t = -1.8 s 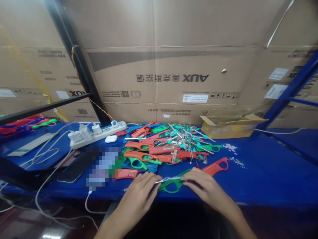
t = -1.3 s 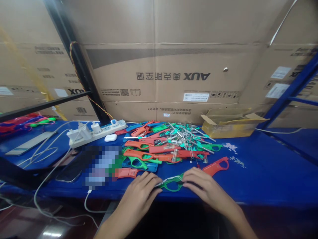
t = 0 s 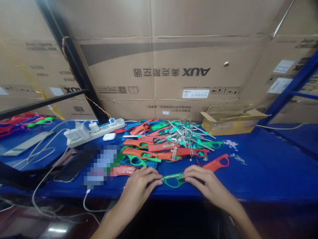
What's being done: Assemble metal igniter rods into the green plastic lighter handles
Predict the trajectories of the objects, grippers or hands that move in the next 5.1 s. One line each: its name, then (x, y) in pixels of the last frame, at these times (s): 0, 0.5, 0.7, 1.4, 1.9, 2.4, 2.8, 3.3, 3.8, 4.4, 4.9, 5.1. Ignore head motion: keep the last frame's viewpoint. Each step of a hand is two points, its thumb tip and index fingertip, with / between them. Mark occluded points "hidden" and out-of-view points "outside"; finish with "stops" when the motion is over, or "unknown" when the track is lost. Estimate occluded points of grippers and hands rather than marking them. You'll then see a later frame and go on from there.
metal igniter rod with green collar: (162, 179) (162, 179) (162, 179) (162, 179) (162, 179) (153, 181) (146, 182) (145, 184) (145, 185) (144, 187) stops
left hand: (162, 180)/(164, 180) (162, 180)/(164, 180) (162, 180)/(164, 180) (163, 180)/(164, 180) (162, 180)/(164, 180) (170, 181)/(171, 174) (170, 179)/(172, 178) (170, 179)/(170, 178) (169, 181)/(170, 179) (169, 181)/(170, 179) (170, 180)/(173, 179) (172, 178)/(174, 179)
right hand: (185, 179)/(183, 182) (185, 179)/(183, 181) (185, 179)/(183, 182) (185, 179)/(183, 182) (187, 189)/(182, 181) (187, 176)/(184, 178) (181, 177)/(181, 178) (180, 173)/(179, 176) (183, 172)/(181, 174) (184, 174)/(183, 179) (184, 177)/(182, 180) (184, 177)/(182, 181)

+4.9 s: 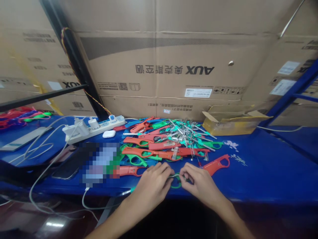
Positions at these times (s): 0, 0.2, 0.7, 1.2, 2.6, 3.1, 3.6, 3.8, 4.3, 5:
metal igniter rod with green collar: (144, 187) (143, 187) (144, 186) (144, 188) (143, 188) (141, 191) (141, 191) (143, 189) (149, 186) (157, 182)
left hand: (171, 179)/(173, 179) (172, 177)/(174, 178) (173, 178)/(175, 179) (172, 178)/(175, 180) (175, 178)/(178, 180) (173, 180)/(177, 181) (175, 178)/(176, 179) (178, 175)/(178, 174) (173, 167)/(174, 170) (164, 171)/(164, 171)
right hand: (184, 177)/(182, 180) (184, 177)/(183, 180) (184, 178)/(183, 181) (183, 178)/(182, 181) (179, 172)/(177, 173) (182, 189)/(177, 182) stops

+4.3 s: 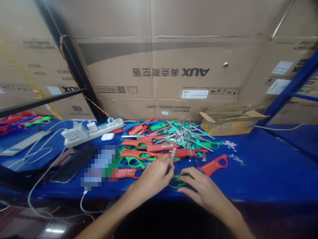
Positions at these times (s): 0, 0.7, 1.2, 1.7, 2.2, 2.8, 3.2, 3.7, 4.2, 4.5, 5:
metal igniter rod with green collar: (147, 188) (155, 184) (156, 183) (159, 181) (161, 178) (162, 178) (163, 179) (146, 182) stops
left hand: (171, 168)/(172, 171) (161, 172)/(161, 172) (159, 187)/(164, 175) (162, 181)/(164, 179) (163, 177)/(166, 175) (161, 177)/(164, 177) (161, 180)/(165, 175) (161, 179)/(167, 171) (161, 179)/(166, 176) stops

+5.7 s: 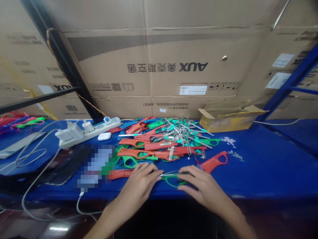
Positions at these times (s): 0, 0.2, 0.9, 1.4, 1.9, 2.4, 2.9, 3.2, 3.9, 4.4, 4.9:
left hand: (160, 177)/(165, 175) (161, 175)/(165, 177) (162, 176)/(166, 176) (161, 176)/(165, 177) (161, 180)/(166, 177) (162, 183)/(166, 180) (162, 181)/(166, 180) (162, 180)/(166, 181) (163, 178)/(167, 181) (164, 178)/(168, 180) (157, 179)/(170, 178)

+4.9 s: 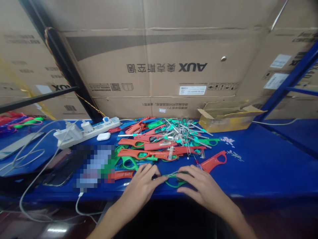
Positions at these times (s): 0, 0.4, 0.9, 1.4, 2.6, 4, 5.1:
green plastic lighter handle: (177, 180) (176, 180) (174, 178) (176, 177) (178, 173) (177, 171) (180, 171)
metal igniter rod with green collar: hidden hidden hidden hidden (162, 174) (145, 181) (145, 181)
small teal plastic trigger: hidden hidden hidden hidden hidden (167, 123) (182, 189)
left hand: (157, 179)/(169, 177) (158, 178)/(171, 175) (158, 178)/(171, 175) (162, 178)/(165, 177) (160, 177)/(165, 176) (168, 122)/(168, 123) (186, 198)/(181, 194)
right hand: (179, 190)/(174, 178) (178, 191)/(172, 178) (174, 183)/(173, 177) (180, 177)/(176, 179) (183, 174)/(180, 173) (183, 175)/(179, 176) (187, 189)/(178, 188)

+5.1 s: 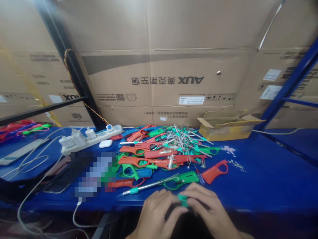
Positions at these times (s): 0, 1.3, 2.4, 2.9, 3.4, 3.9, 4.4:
small teal plastic trigger: (183, 200) (174, 181) (175, 181) stops
left hand: (186, 210)/(181, 205) (167, 180)/(166, 182) (171, 183)/(168, 179) (173, 181)/(168, 184) stops
right hand: (188, 200)/(178, 199) (187, 188)/(182, 187) (187, 190)/(180, 188) (188, 190)/(182, 190) (188, 190)/(183, 191) (188, 190)/(182, 189) (189, 189)/(182, 188)

